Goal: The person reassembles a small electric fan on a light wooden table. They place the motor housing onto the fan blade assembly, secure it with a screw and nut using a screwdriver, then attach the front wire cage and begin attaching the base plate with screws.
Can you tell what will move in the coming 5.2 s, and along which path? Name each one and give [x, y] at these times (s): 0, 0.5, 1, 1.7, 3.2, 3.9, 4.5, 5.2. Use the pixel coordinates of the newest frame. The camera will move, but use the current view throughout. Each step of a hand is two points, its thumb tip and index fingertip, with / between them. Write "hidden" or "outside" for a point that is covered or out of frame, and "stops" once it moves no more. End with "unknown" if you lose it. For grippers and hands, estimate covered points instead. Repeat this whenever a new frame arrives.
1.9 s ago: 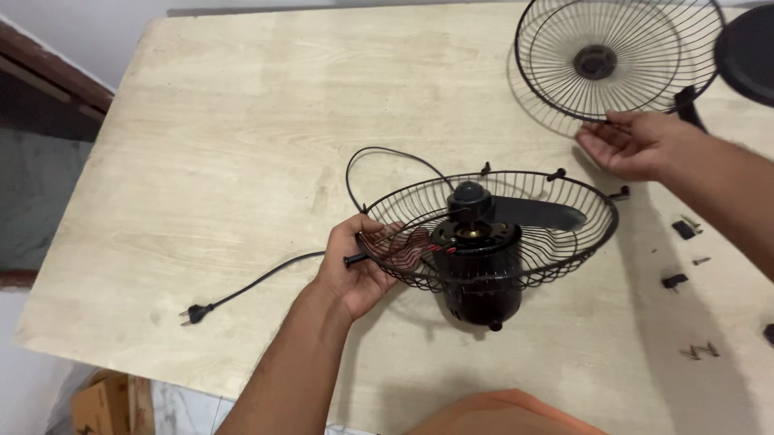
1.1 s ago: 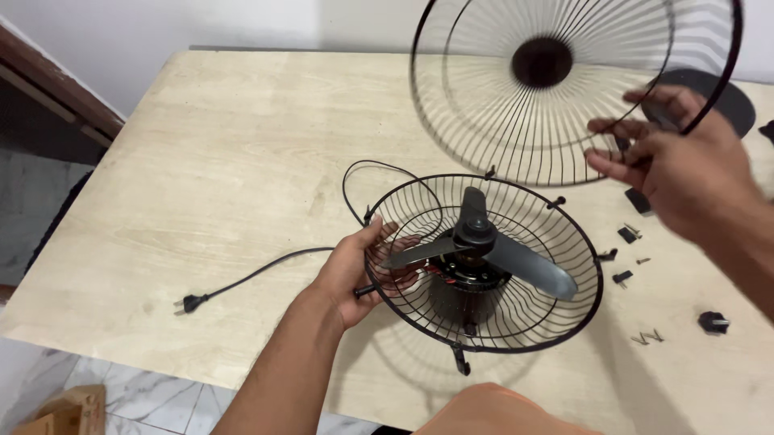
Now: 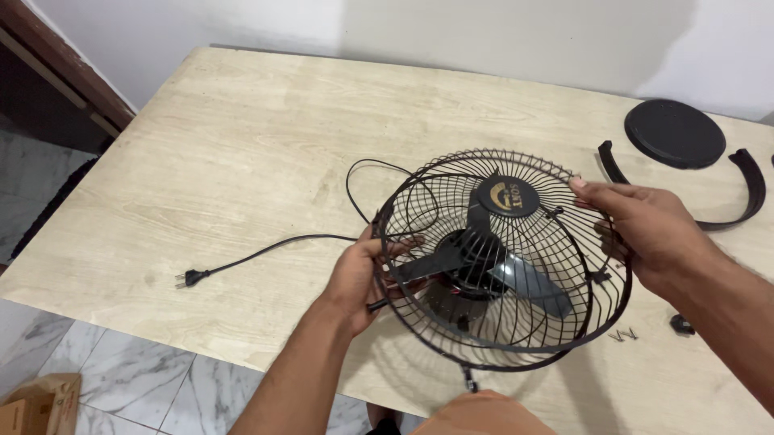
black fan body with motor, blades and rear cage: [474, 272] [474, 278] [470, 275] [469, 272] [453, 265] stops
front wire grille with logo cap: [505, 211] [501, 228] [494, 229] [483, 224] [447, 216] [443, 214] [444, 212] [452, 213]
left hand: [383, 238]/[406, 222] [380, 220]/[389, 197] [368, 204]/[371, 199] [370, 208]/[368, 208] [420, 232]/[359, 205] [417, 230]/[357, 209] [421, 226]/[360, 205] [419, 230]/[353, 201]
right hand: [579, 187]/[574, 205] [564, 207]/[554, 205] [553, 206]/[561, 213] [523, 205]/[550, 210] [590, 225]/[555, 233] [586, 233]/[559, 235] [574, 248]/[543, 232] [519, 211]/[515, 232]

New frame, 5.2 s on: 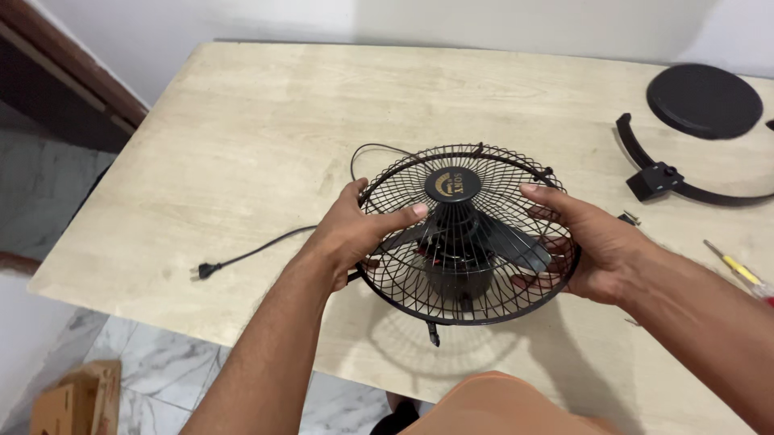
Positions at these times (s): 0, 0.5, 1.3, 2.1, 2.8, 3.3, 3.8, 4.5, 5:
black fan body with motor, blades and rear cage: [460, 248] [462, 242] [466, 245] [455, 232] [457, 236] [449, 226] [454, 227] stops
front wire grille with logo cap: [455, 195] [463, 192] [470, 199] [455, 168] [453, 169] [439, 164] [459, 163] [465, 157] [459, 162]
left hand: [420, 214]/[355, 187] [353, 218]/[360, 216] [360, 218]/[379, 202] [371, 247]/[371, 240] [377, 246]/[374, 249] [380, 245]/[381, 251] [417, 256]/[386, 228] [391, 236]/[383, 235] [385, 237]/[356, 204]
right hand: [524, 188]/[523, 211] [535, 189]/[531, 206] [543, 194]/[538, 211] [523, 168]/[518, 208] [524, 177]/[519, 225] [464, 202]/[453, 241] [496, 181]/[470, 241] [494, 189]/[471, 229] [489, 198]/[469, 234]

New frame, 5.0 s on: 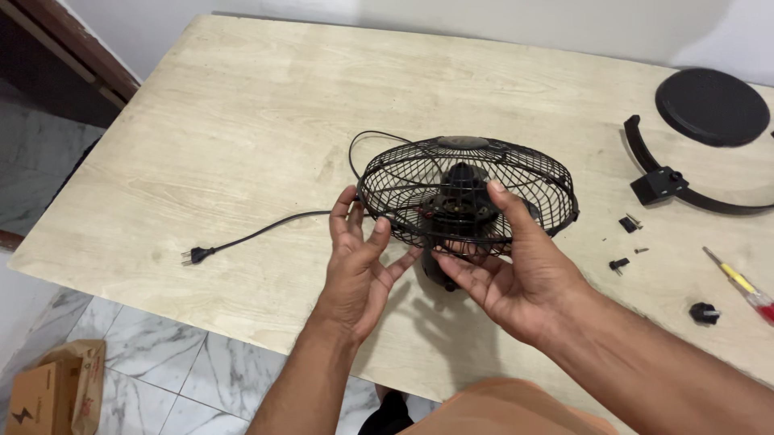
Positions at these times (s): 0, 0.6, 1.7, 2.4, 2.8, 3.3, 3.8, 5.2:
black fan body with motor, blades and rear cage: [460, 215] [462, 220] [454, 270] [456, 278] [454, 282] [452, 274] [451, 262] [416, 167]
front wire grille with logo cap: [464, 149] [470, 157] [450, 244] [451, 259] [450, 264] [449, 256] [446, 240] [426, 194]
left hand: [387, 221]/[356, 188] [377, 215]/[359, 190] [391, 246]/[315, 248] [508, 179]/[488, 183] [503, 180]/[492, 193] [498, 176]/[486, 184] [485, 142]/[476, 142] [350, 192]/[344, 212]
right hand: [493, 185]/[470, 223] [486, 195]/[463, 233] [539, 197]/[523, 207] [547, 202]/[523, 207] [539, 201]/[531, 183] [544, 193]/[530, 195] [550, 200]/[534, 202] [525, 222]/[529, 209]

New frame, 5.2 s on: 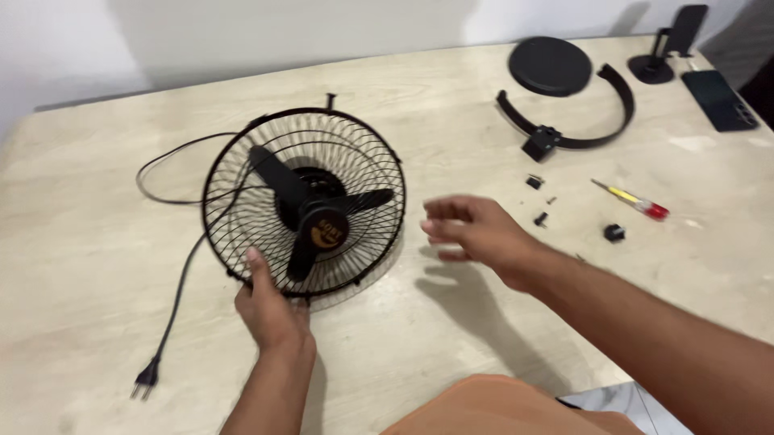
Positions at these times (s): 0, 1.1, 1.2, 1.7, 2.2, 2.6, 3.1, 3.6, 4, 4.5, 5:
front wire grille with logo cap: [324, 226] [316, 241] stops
curved black mounting bracket: [543, 141] [543, 141] [543, 141] [542, 152] [512, 131] [493, 129] [497, 132] [531, 128] [546, 124] [545, 75] [671, 30]
round black base plate with green underside: [549, 65] [549, 65] [549, 65] [549, 65] [546, 81] [542, 143] [528, 163] [538, 156] [589, 101] [665, 76] [744, 99]
left hand: [250, 248]/[256, 268] [582, 191]/[554, 168] [587, 181]/[568, 141] [566, 157]/[569, 153] [540, 104]/[526, 106] [520, 102]/[507, 102] [519, 98]/[502, 98] [561, 101]/[513, 115] [568, 82]/[570, 104] [713, 49]/[636, 53] outside/[623, 4]
right hand: [428, 222]/[430, 207] [621, 212]/[602, 218] [640, 198]/[620, 202] [639, 148]/[632, 143] [571, 95]/[581, 66] [564, 152]/[589, 121] [555, 160]/[590, 154] [572, 145]/[578, 148] [680, 102]/[681, 83] [766, 197]/outside outside

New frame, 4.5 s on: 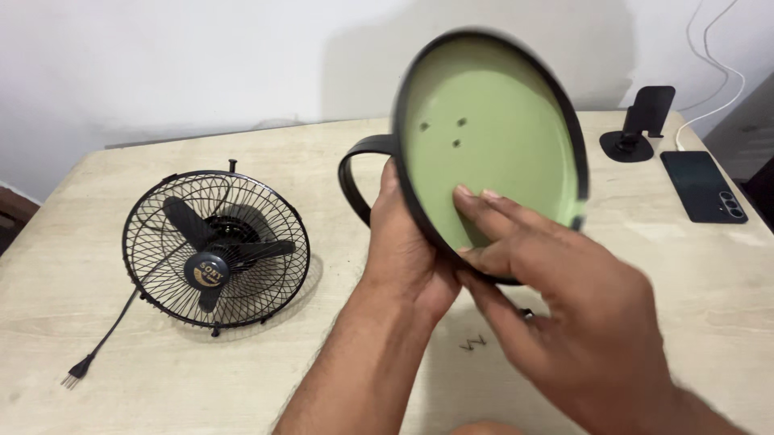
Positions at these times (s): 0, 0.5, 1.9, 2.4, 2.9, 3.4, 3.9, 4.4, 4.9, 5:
curved black mounting bracket: [373, 150] [474, 117] hidden hidden hidden hidden hidden hidden hidden hidden
round black base plate with green underside: [490, 155] [582, 181] [498, 317] [416, 286] [378, 323] [379, 335] [388, 322] [393, 318] [378, 317] [368, 313]
small metal screw: hidden hidden hidden hidden hidden hidden hidden hidden [504, 212] [449, 208]
left hand: [435, 143]/[435, 136] [473, 101]/[414, 97] [422, 219]/[451, 208] [347, 231]/[369, 202] [284, 286]/[304, 253] [284, 301]/[305, 261] [298, 290]/[314, 254] [301, 283]/[316, 241] [292, 274]/[297, 235] [285, 267]/[294, 230]
right hand: [473, 278]/[479, 250] [619, 206]/[605, 158] [478, 214]/[483, 207] [569, 201]/[556, 212] [504, 265]/[512, 278] [507, 306]/[519, 309] [490, 351]/[494, 339] [511, 336]/[522, 328] [520, 219]/[517, 211] [480, 211]/[477, 203]

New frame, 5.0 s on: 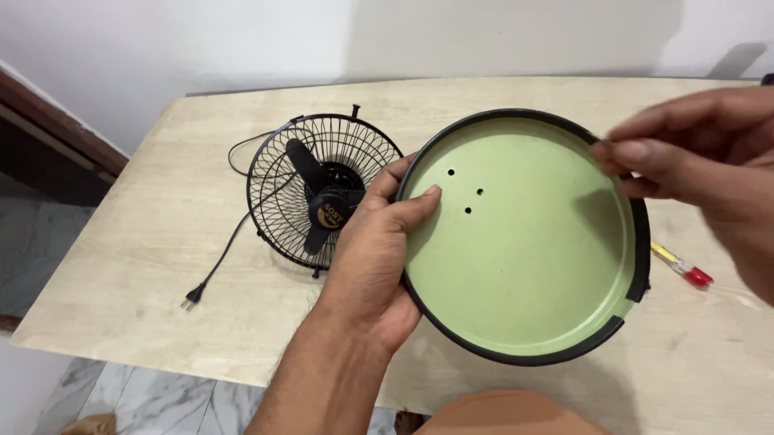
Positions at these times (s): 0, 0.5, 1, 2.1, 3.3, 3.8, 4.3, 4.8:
curved black mounting bracket: hidden [397, 185] [411, 178] [444, 154] [494, 143] [539, 108] [549, 102] [513, 162]
round black base plate with green underside: [521, 237] [513, 228] [514, 221] [537, 204] [598, 226] [629, 193] [614, 205] [630, 239]
small metal screw: [599, 140] [473, 163] [483, 153] [515, 134] hidden hidden hidden hidden
left hand: [437, 189]/[431, 157] [446, 173]/[443, 145] [458, 164]/[454, 137] [498, 142]/[491, 118] [480, 119]/[505, 90] [526, 107]/[560, 63] [550, 122]/[584, 73] [588, 169]/[596, 131]
right hand: [642, 140]/[633, 134] [493, 165]/[487, 158] [504, 154]/[499, 152] [532, 134]/[528, 132] [631, 145]/[636, 120] [656, 130]/[659, 104] [676, 144]/[663, 126] [654, 155]/[656, 129]

